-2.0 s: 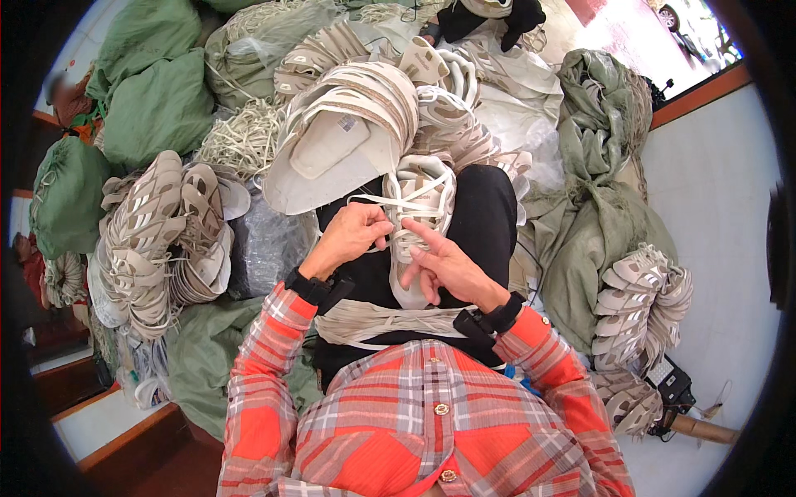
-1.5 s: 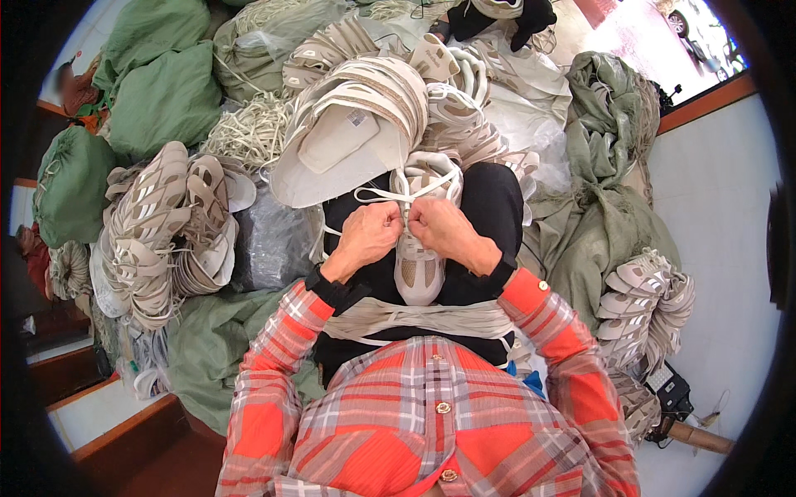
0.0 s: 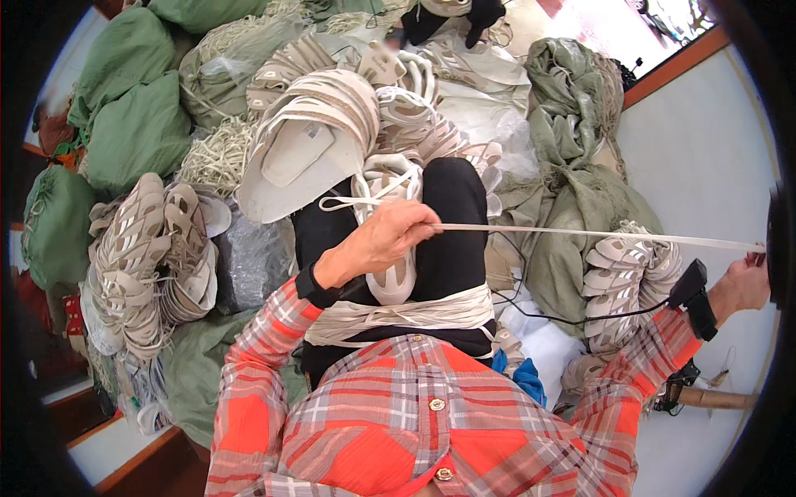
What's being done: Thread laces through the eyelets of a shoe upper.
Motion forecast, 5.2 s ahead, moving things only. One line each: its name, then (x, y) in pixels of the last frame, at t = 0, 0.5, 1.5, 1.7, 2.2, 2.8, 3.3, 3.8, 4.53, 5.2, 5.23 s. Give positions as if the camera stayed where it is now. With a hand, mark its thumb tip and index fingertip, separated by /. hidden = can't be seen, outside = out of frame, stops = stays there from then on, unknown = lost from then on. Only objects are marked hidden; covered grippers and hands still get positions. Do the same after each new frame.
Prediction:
flat white shoelace: (498, 229) (285, 226) (373, 217) (378, 216) (384, 212) (382, 207) (395, 226) (390, 222) (402, 227) stops
right hand: (759, 224)/(758, 206) (605, 129)/(595, 122) (380, 187)/(394, 185) (380, 186)/(393, 185) (414, 191)/(418, 181) (407, 222)/(404, 216) (511, 248)/(513, 242) (441, 244)/(454, 249) (540, 206)/(536, 194) (424, 219)/(424, 218) (424, 219)/(425, 218)

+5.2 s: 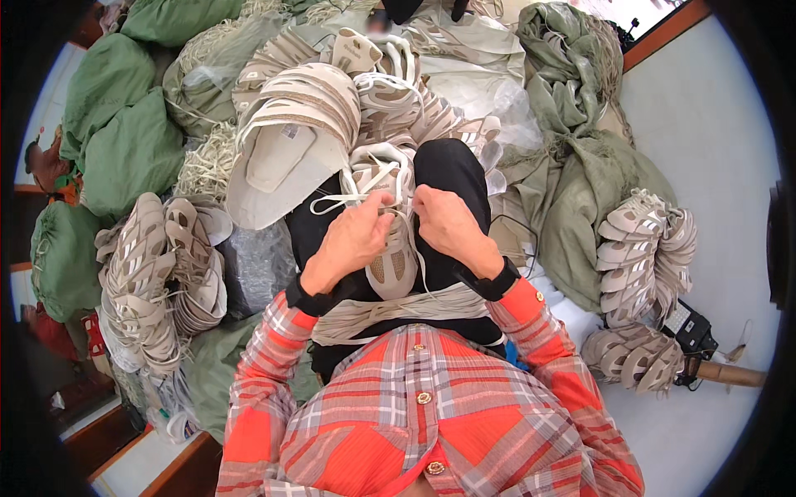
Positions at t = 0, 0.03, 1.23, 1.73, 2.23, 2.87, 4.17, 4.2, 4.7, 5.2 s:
flat white shoelace: (398, 211) (398, 212) (377, 210) (327, 210) (359, 208) (363, 202) (373, 196) (374, 197) (411, 178) (484, 189)
left hand: (388, 216)/(389, 198) (389, 216)/(390, 199) (272, 207)/(266, 201) (89, 266)/(86, 267) (341, 214)/(347, 218) (353, 203)/(346, 207) (302, 232)/(309, 222) (282, 230)/(286, 216) (344, 230)/(352, 218) (422, 205)/(421, 199)
right hand: (420, 206)/(421, 205) (421, 206)/(422, 205) (423, 254)/(436, 253) (374, 205)/(372, 199) (373, 235)/(371, 226) (370, 209)/(363, 203) (462, 87)/(450, 79) (456, 90)/(447, 81) (625, 98)/(622, 102) (674, 159)/(667, 161)

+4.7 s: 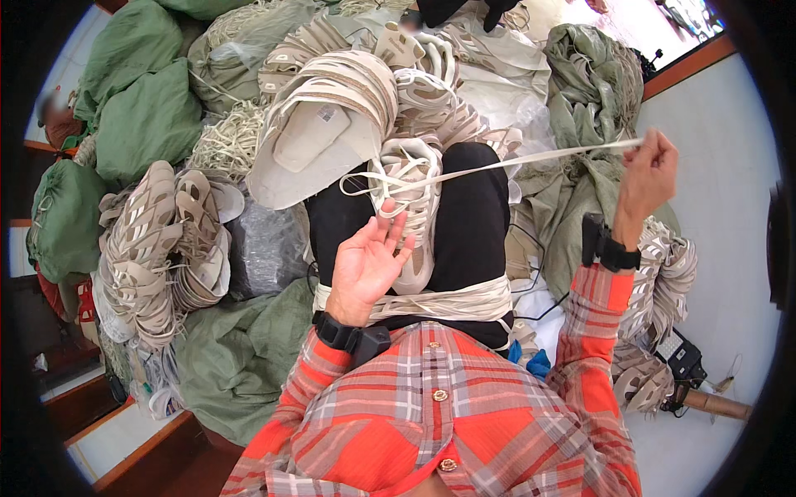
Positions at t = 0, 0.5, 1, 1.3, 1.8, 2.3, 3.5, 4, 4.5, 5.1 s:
flat white shoelace: (442, 178) (506, 197) (453, 227) (467, 203) (429, 208) (427, 182) (404, 190) (404, 194) (431, 170) (416, 205)
left hand: (372, 218)/(381, 207) (453, 204)/(453, 198) (465, 234)/(462, 229) (431, 202)/(438, 188) (383, 195)/(387, 188) (420, 186)/(424, 183) (283, 183)/(283, 186) (347, 194)/(345, 184) (428, 150)/(428, 160) (428, 225)/(421, 230)
right hand: (652, 131)/(648, 134) (688, 193)/(682, 194) (465, 241)/(463, 245) (598, 224)/(599, 216) (502, 198)/(498, 195) (439, 191)/(443, 190) (461, 237)/(468, 232) (432, 223)/(431, 196) (452, 184)/(459, 182) (446, 211)/(431, 203)

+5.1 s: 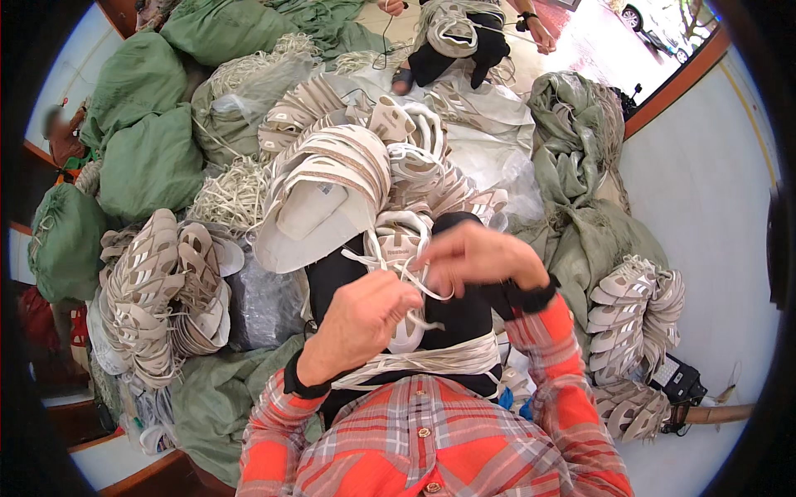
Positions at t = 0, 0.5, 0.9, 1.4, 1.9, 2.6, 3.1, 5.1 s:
beige and white shoe upper: (402, 273) (410, 277) (391, 273) (319, 236) (317, 236) (309, 219) stops
flat white shoelace: (405, 273) (412, 267) (361, 269) hidden hidden hidden hidden hidden
beige and white shoe upper: hidden hidden hidden (418, 241) (412, 274) (399, 281) (405, 278) (384, 275)
left hand: (417, 299)/(411, 302) (366, 215)/(362, 192) (348, 247)/(352, 219) (283, 227)/(298, 231) (276, 217)/(282, 218) (365, 246)/(366, 228) (380, 270)/(378, 256) (94, 336)/(93, 333)
right hand: (432, 281)/(420, 273) (410, 234)/(414, 219) (425, 241)/(417, 225) (311, 228)/(330, 172) (425, 245)/(402, 217) (410, 261)/(402, 237) (430, 294)/(434, 283) (579, 295)/(577, 292)

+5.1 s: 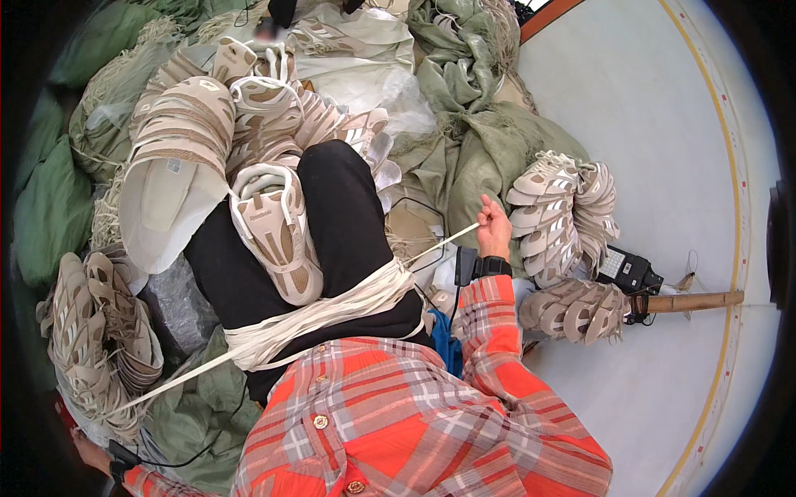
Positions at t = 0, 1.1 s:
beige and white shoe upper: (276, 232) (301, 215)
flat white shoelace: (330, 311) (289, 272)
left hand: (69, 418)/(68, 417) (279, 269)/(264, 252)
right hand: (491, 201)/(488, 198) (306, 261)/(308, 259)

